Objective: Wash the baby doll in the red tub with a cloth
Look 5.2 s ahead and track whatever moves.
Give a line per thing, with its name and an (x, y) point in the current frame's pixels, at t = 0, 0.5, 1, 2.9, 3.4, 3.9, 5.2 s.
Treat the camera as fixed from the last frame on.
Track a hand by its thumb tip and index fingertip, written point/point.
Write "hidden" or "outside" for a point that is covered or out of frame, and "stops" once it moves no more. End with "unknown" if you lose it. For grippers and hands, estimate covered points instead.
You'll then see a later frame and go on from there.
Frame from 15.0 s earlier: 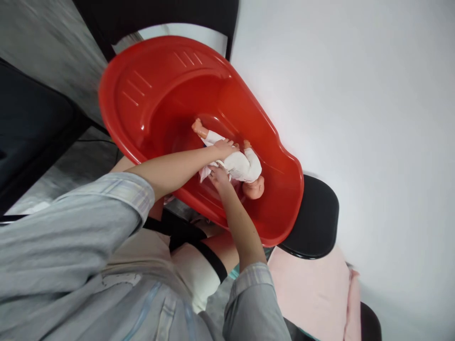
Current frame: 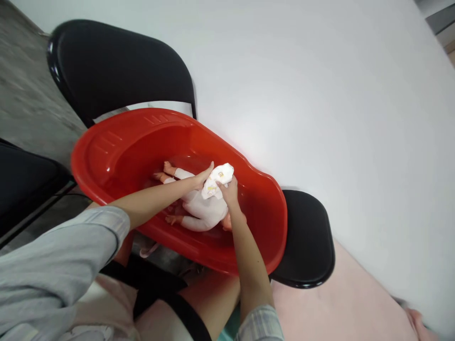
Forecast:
small white washcloth: (218, 180) (219, 183) (216, 185) hidden hidden (201, 230) (206, 200)
right hand: (217, 181)/(227, 173) (217, 185)/(219, 180) (218, 185)/(217, 179) unknown

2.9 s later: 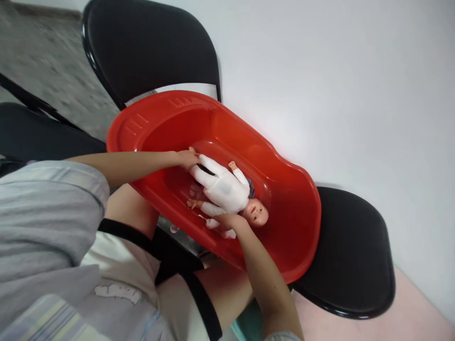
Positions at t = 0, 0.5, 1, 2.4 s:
small white washcloth: hidden hidden (218, 218) (225, 188)
left hand: (193, 170)/(199, 167) (189, 165)/(201, 164) (201, 160)/(214, 147) (224, 190)/(234, 175)

